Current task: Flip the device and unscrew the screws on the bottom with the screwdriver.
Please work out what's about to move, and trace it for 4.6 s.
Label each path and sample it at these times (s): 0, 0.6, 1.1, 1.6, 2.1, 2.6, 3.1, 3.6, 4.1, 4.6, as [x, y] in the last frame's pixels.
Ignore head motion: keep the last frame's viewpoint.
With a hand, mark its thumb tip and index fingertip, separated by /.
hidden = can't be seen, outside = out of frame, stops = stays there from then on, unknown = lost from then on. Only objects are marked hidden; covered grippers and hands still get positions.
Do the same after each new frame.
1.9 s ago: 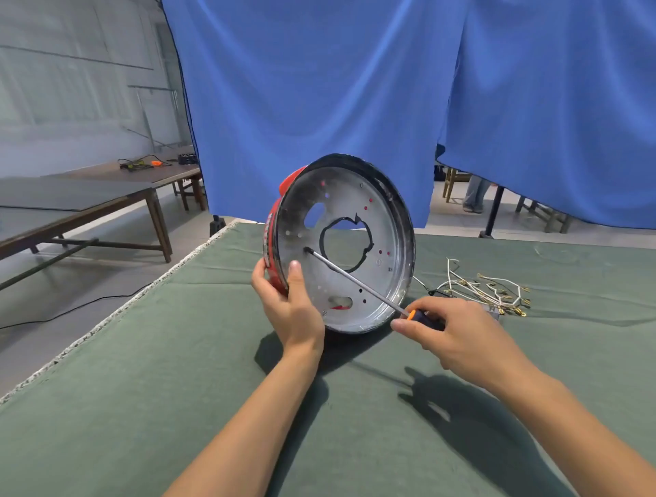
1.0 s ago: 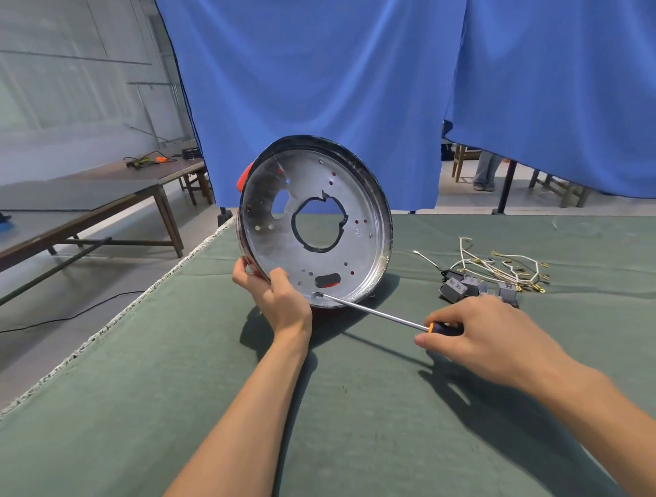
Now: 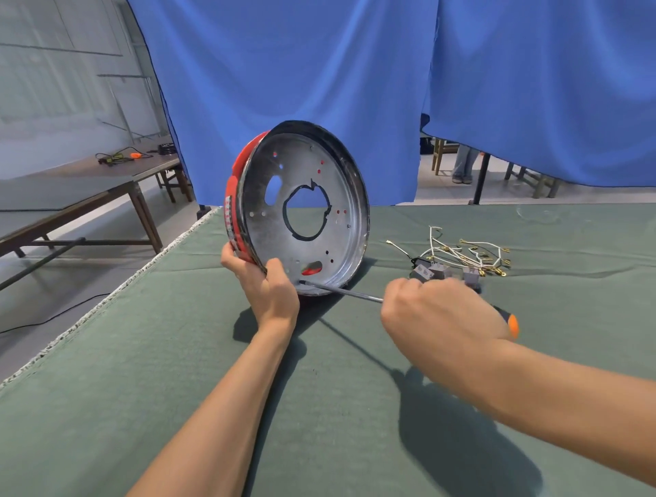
round metal cooker housing with red base: [299, 209] [298, 211] [298, 208] [308, 207] [299, 208] [302, 208] [294, 210] [313, 209] stops
screwdriver with black and orange handle: [404, 304] [392, 318] [396, 303] [399, 311] [389, 321] [392, 323] [396, 314] [400, 326] [399, 336] [405, 320]
left hand: [274, 267]/[243, 243] [264, 269]/[235, 243] [269, 266]/[239, 237] [282, 261]/[250, 233] [271, 265]/[242, 236] [272, 266]/[244, 236] [263, 269]/[234, 242] [280, 261]/[254, 230] stops
right hand: [431, 342]/[429, 336] [381, 313]/[408, 351] [382, 311]/[421, 315] [400, 343]/[426, 316] [382, 318]/[405, 344] [383, 315]/[398, 348] [382, 324]/[422, 323] [392, 337]/[409, 329] [384, 335]/[411, 365] [393, 325]/[427, 314]

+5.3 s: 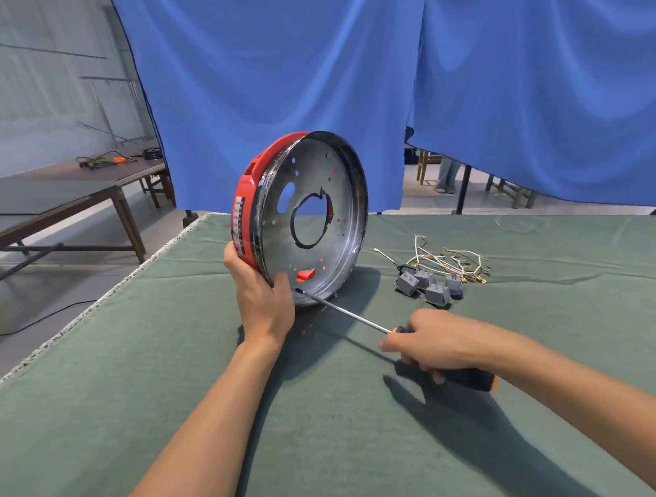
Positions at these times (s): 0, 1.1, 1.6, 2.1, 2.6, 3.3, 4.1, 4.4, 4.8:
round metal cooker housing with red base: [301, 218] [302, 218] [300, 219] [278, 220] [269, 222] [313, 219] [260, 229] [266, 239] [276, 250]
screwdriver with black and orange handle: [393, 333] [396, 329] [392, 337] [411, 327] [393, 343] stops
small dark screw: [297, 290] [301, 289] hidden hidden hidden [327, 296] [348, 299] [344, 297] [340, 295]
left hand: [276, 274]/[243, 241] [279, 275]/[243, 238] [276, 277]/[241, 241] [245, 279]/[222, 261] [235, 273]/[214, 255] [276, 264]/[250, 234] [234, 275]/[216, 277] [229, 265]/[222, 281] [229, 260]/[227, 284]
right hand: [379, 341]/[408, 357] [379, 335]/[414, 326] [371, 344]/[397, 323] [396, 327]/[405, 323] [381, 350]/[391, 345] [328, 289]/[339, 289] [349, 298]/[356, 300] [345, 293]/[358, 296] [346, 294]/[338, 293]

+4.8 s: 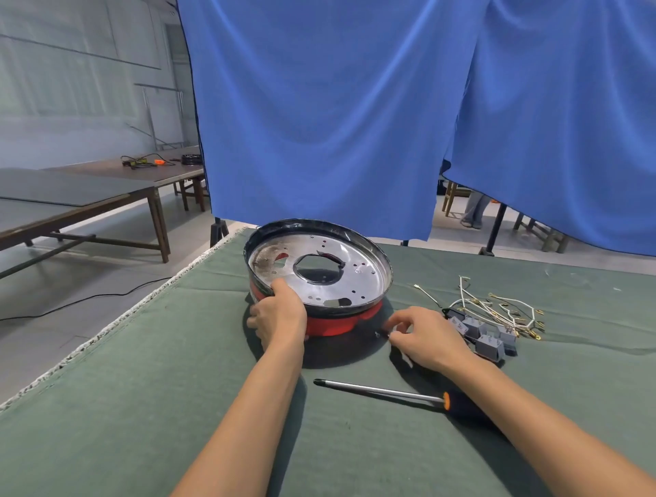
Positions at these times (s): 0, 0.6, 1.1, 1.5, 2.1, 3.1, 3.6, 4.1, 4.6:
round metal cooker housing with red base: [318, 277] [318, 286] [320, 300] [315, 301] [319, 297] [316, 340] stops
screwdriver with black and orange handle: [435, 400] [434, 399] [451, 337] [404, 326] [398, 284] [460, 237] [451, 243] stops
left hand: [272, 282]/[263, 305] [300, 294]/[269, 273] [292, 308]/[296, 320] [379, 321]/[384, 305] [379, 295]/[367, 278] [394, 309]/[381, 313] [375, 314]/[395, 322] [369, 311]/[402, 320] [398, 318]/[404, 319]
right hand: [388, 333]/[379, 331] [405, 396]/[412, 368] [459, 348]/[466, 359] [406, 322]/[409, 340] [460, 244]/[460, 264] [509, 140]/[511, 176] [485, 150]/[493, 179] stops

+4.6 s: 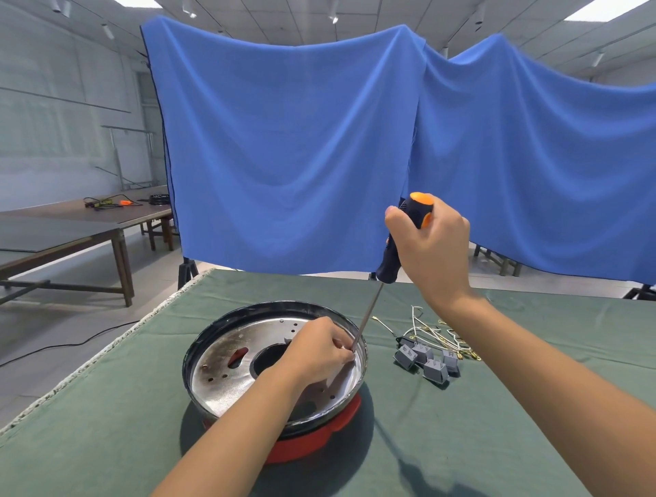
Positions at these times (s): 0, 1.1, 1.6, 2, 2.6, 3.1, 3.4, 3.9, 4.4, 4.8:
screwdriver with black and orange handle: [384, 280] [360, 256] [348, 263] [349, 265] [355, 264] [361, 263] [369, 263] [368, 262] [369, 266] [368, 269]
left hand: [352, 349]/[358, 350] [357, 337]/[347, 355] [344, 353]/[355, 355] [327, 350]/[357, 358] [325, 352]/[354, 356] [317, 349]/[348, 352] [315, 346]/[337, 351] [332, 347]/[346, 350] [319, 352]/[350, 354] [320, 354]/[350, 353]
right hand: [395, 209]/[406, 231] [331, 179]/[367, 207] [333, 197]/[350, 199] [320, 192]/[347, 198] [342, 203]/[352, 206] [351, 196]/[362, 204] [356, 203]/[373, 209] [364, 196]/[370, 205] [362, 194]/[373, 209] [371, 199]/[375, 211]

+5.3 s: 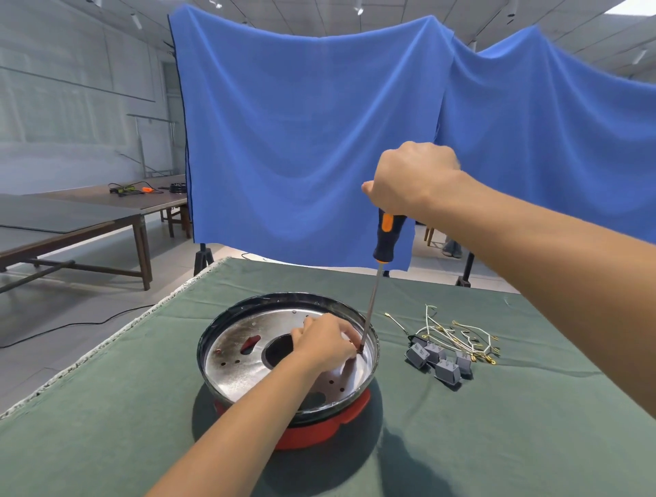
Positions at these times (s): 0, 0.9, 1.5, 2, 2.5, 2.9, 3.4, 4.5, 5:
round metal cooker housing with red base: [288, 366] [287, 365] [287, 366] [288, 365] [288, 366] [289, 366] [289, 365] [289, 365] [278, 357]
screwdriver with black and orange handle: [382, 262] [375, 258] [363, 259] [372, 260] [370, 258] [370, 257] [370, 259] [390, 235] [389, 302]
left hand: [350, 345]/[360, 346] [355, 342]/[364, 344] [339, 341]/[362, 345] [348, 345]/[362, 351] [344, 343]/[363, 347] [333, 344]/[360, 345] [354, 345]/[368, 346] [361, 342]/[358, 351] [329, 313]/[335, 318]
right hand: [378, 176]/[398, 188] [360, 188]/[387, 198] [353, 205]/[350, 202] [358, 206]/[377, 210] [364, 192]/[369, 203] [364, 196]/[364, 204] [338, 195]/[369, 198] [398, 163]/[406, 163] [418, 275]/[437, 275]

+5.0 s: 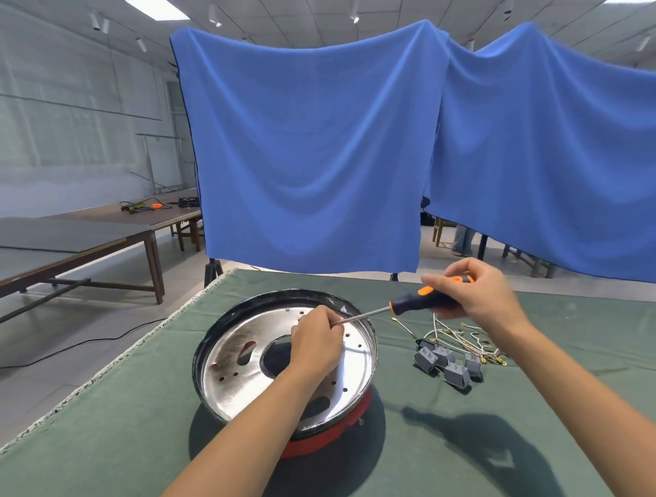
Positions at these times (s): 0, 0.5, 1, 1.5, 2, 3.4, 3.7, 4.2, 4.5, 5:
round metal cooker housing with red base: [285, 367] [284, 369] [285, 373] [278, 378] [282, 380] [289, 410] [287, 404] [291, 410] stops
screwdriver with black and orange handle: [392, 307] [422, 348] [420, 338] [382, 335] [372, 334] [369, 309] [351, 281] [341, 281] stops
left hand: [334, 320]/[340, 325] [335, 320]/[338, 323] [310, 313]/[309, 295] [273, 329]/[288, 331] [300, 347]/[283, 341] [309, 319]/[309, 324] [316, 319]/[306, 328] [308, 340]/[318, 337] [320, 338]/[323, 334] [306, 339]/[324, 333]
right hand: [419, 279]/[439, 278] [441, 363]/[461, 368] [421, 357]/[436, 368] [374, 352]/[384, 369] [369, 356]/[378, 361] [393, 297]/[394, 283] [362, 228]/[379, 229] [345, 213]/[356, 215] [347, 207]/[358, 209] [346, 215]/[356, 217]

